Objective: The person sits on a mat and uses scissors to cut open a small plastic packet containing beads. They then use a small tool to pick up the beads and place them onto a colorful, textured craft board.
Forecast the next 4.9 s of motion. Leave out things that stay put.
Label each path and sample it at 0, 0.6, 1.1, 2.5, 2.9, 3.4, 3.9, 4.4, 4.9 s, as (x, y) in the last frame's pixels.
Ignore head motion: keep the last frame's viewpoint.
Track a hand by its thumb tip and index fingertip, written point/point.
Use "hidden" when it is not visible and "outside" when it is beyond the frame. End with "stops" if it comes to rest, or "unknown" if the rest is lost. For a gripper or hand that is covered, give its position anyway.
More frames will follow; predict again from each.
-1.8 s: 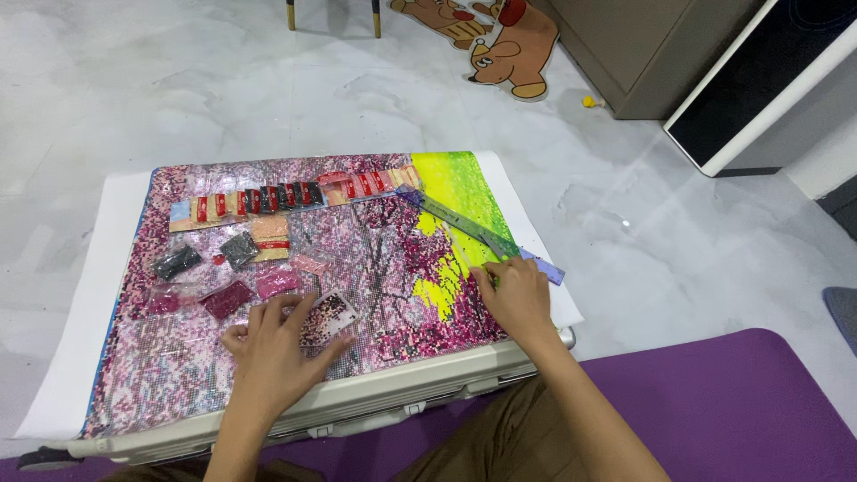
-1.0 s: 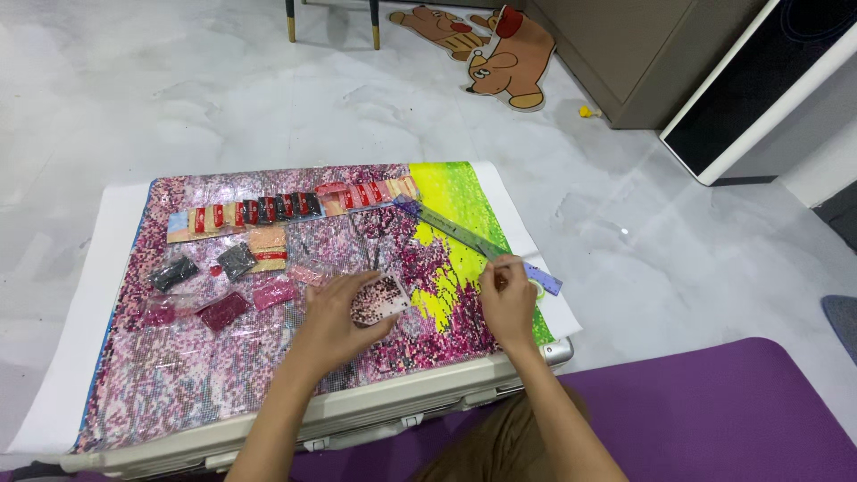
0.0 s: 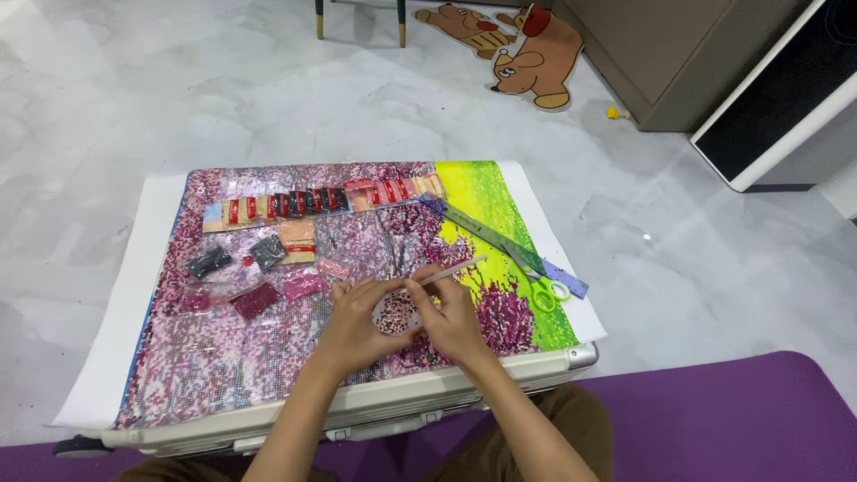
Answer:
small clear tray of mixed beads: (396, 312) (395, 314) (395, 313) (390, 292) stops
thin white bead applicator pen: (446, 272) (436, 276) (436, 273) (469, 269) (468, 269) (465, 271) (465, 271) (466, 271) (483, 262)
left hand: (420, 334)/(407, 285) (419, 331)/(404, 285) (420, 334)/(403, 287) (412, 311)/(385, 269) stops
right hand: (406, 281)/(407, 289) (396, 286)/(396, 291) (397, 286)/(398, 292) (451, 288)/(451, 297) (451, 290)/(450, 297) (451, 290)/(451, 299) (450, 290)/(449, 299) (450, 291)/(449, 299) (456, 279)/(455, 290)

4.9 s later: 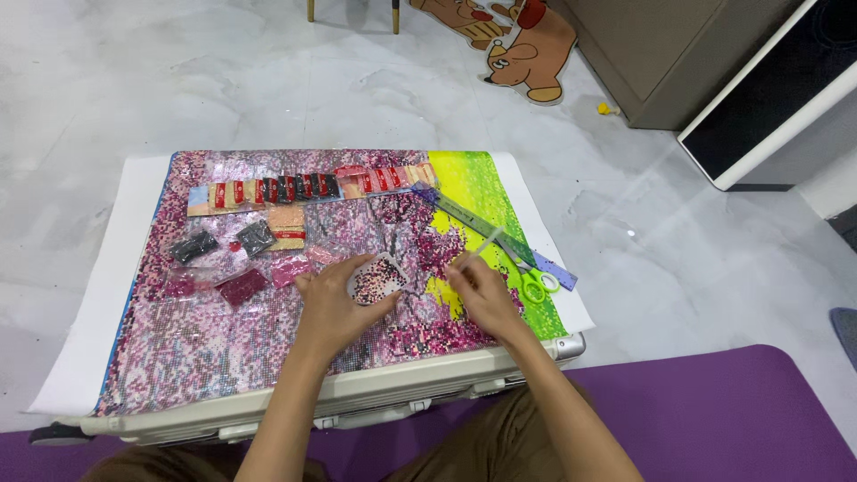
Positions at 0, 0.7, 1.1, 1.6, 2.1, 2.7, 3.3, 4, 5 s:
small clear tray of mixed beads: (378, 280) (377, 284) (375, 283) (371, 277) (371, 277) (373, 281) (376, 282) (387, 292) (392, 301)
thin white bead applicator pen: (475, 253) (469, 276) (469, 276) (469, 276) (469, 276) (469, 276) (469, 276) (469, 276) (475, 281)
translucent blue ruler: (494, 234) (492, 232) (495, 238) (478, 191) (537, 186) (580, 365) (553, 271) (531, 271) (531, 271)
left hand: (401, 299)/(372, 257) (401, 301)/(373, 260) (401, 300)/(371, 260) (399, 292)/(367, 251) (397, 291)/(365, 251) (398, 295)/(372, 254) (404, 297)/(372, 256) (409, 312)/(385, 263) (411, 319)/(397, 270)
right hand: (447, 270)/(446, 281) (487, 227)/(491, 216) (481, 239)/(480, 227) (480, 193)/(478, 184) (545, 186)/(526, 154) (518, 357)/(510, 322) (527, 255)/(529, 232) (471, 285)/(483, 282) (449, 283)/(434, 283)

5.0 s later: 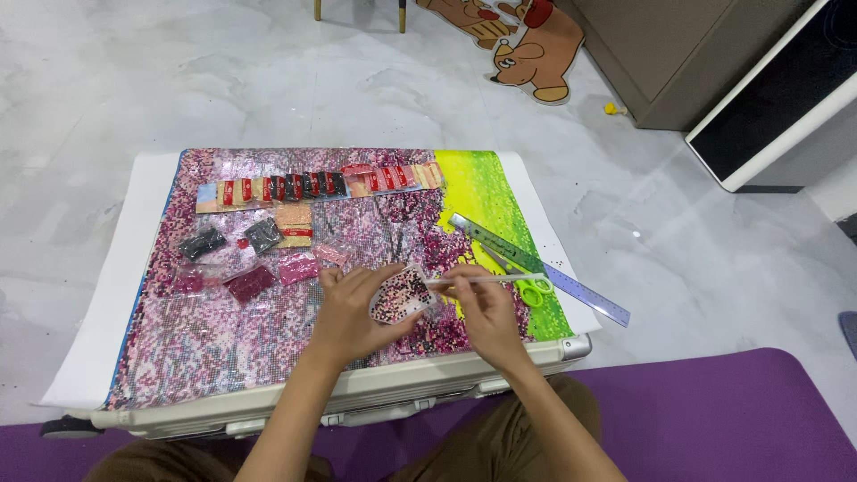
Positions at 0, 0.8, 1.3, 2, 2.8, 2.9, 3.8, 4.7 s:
thin white bead applicator pen: (485, 278) (451, 289) (440, 293) (462, 270) (467, 243) (466, 246) (455, 250) hidden
right hand: (457, 280)/(442, 280) (431, 299)/(420, 301) (420, 303)/(408, 304) (443, 278)/(426, 287) (456, 258)/(451, 270) (452, 259)/(449, 271) (448, 266)/(446, 278) (495, 250)/(503, 239)

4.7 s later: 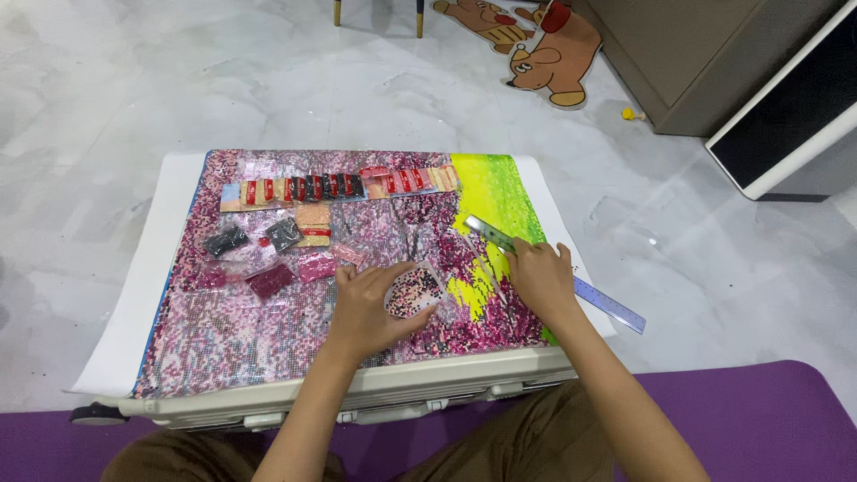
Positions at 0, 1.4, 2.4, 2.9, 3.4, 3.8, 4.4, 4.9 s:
small clear tray of mixed beads: (414, 292) (412, 289) (409, 286) (403, 280) stops
translucent blue ruler: (554, 273) (576, 307) (543, 292) stops
left hand: (435, 310)/(416, 265) (432, 309)/(408, 262) (431, 304)/(404, 259) (426, 300)/(402, 255) (422, 301)/(397, 257) (425, 300)/(399, 255) (425, 303)/(400, 258) (422, 296)/(399, 251)
right hand: (509, 253)/(517, 243) (529, 314)/(504, 300) (502, 280)/(513, 219) unknown

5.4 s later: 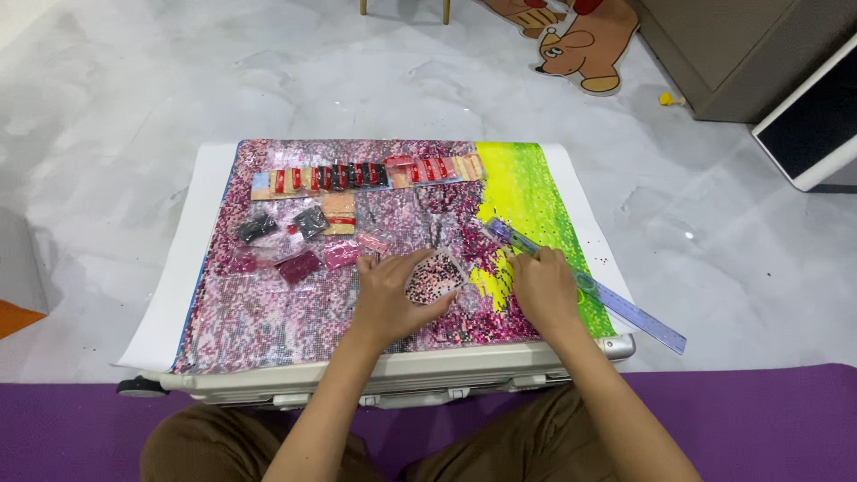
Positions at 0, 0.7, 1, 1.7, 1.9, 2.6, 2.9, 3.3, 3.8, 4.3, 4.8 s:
small clear tray of mixed beads: (435, 278) (433, 281) (433, 282) (434, 283) (435, 282) (438, 283) (444, 293) (435, 296) stops
thin white bead applicator pen: hidden (492, 263) (485, 266) (501, 251) (511, 248) (528, 248) (523, 254) (507, 256) (497, 257) stops
left hand: (456, 298)/(434, 254) (456, 303)/(438, 255) (456, 303)/(438, 257) (455, 304)/(439, 256) (458, 303)/(439, 255) (455, 306)/(438, 263) (459, 311)/(438, 269) (446, 290)/(450, 280) (442, 285)/(444, 283) (435, 280)/(438, 281) (432, 272)/(438, 272)
right hand: (513, 260)/(520, 267) (475, 268)/(471, 271) (471, 273)/(466, 276) (491, 249)/(480, 257) (505, 247)/(496, 252) (517, 246)/(504, 255) (513, 252)/(503, 257) (497, 252)/(490, 256) (483, 255)/(478, 258) (492, 256)/(483, 257) (488, 258)/(478, 264)

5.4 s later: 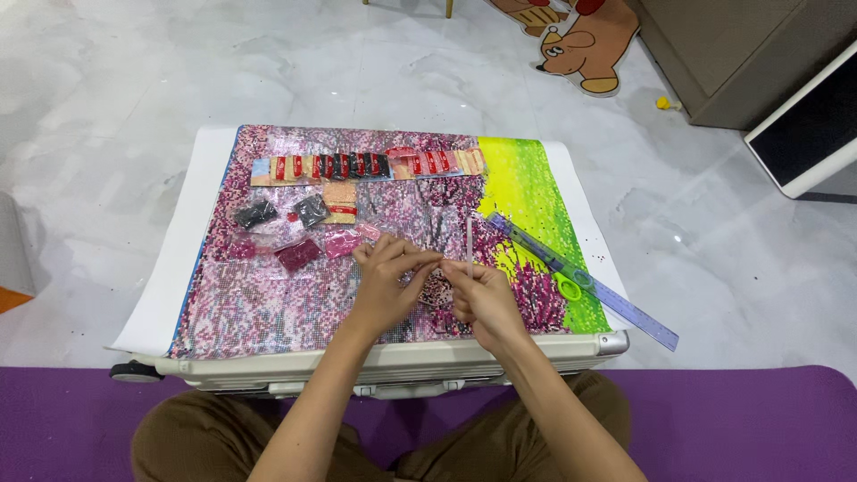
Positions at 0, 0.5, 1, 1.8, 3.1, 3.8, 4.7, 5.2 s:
thin white bead applicator pen: (469, 248) (484, 243) (464, 262) (451, 278) (460, 275) (456, 274) (454, 283) (451, 288)
left hand: (435, 265)/(441, 261) (420, 249)/(424, 244) (409, 256)/(409, 255) (404, 257)/(405, 254) (405, 257)/(406, 253) (418, 262)/(420, 258) stops
right hand: (443, 267)/(433, 264) (462, 263)/(452, 255) (460, 275)/(454, 274) (466, 291)/(458, 292) (464, 288)/(453, 288) (466, 285)/(457, 285) (465, 293)/(463, 297) (467, 293)/(459, 294)

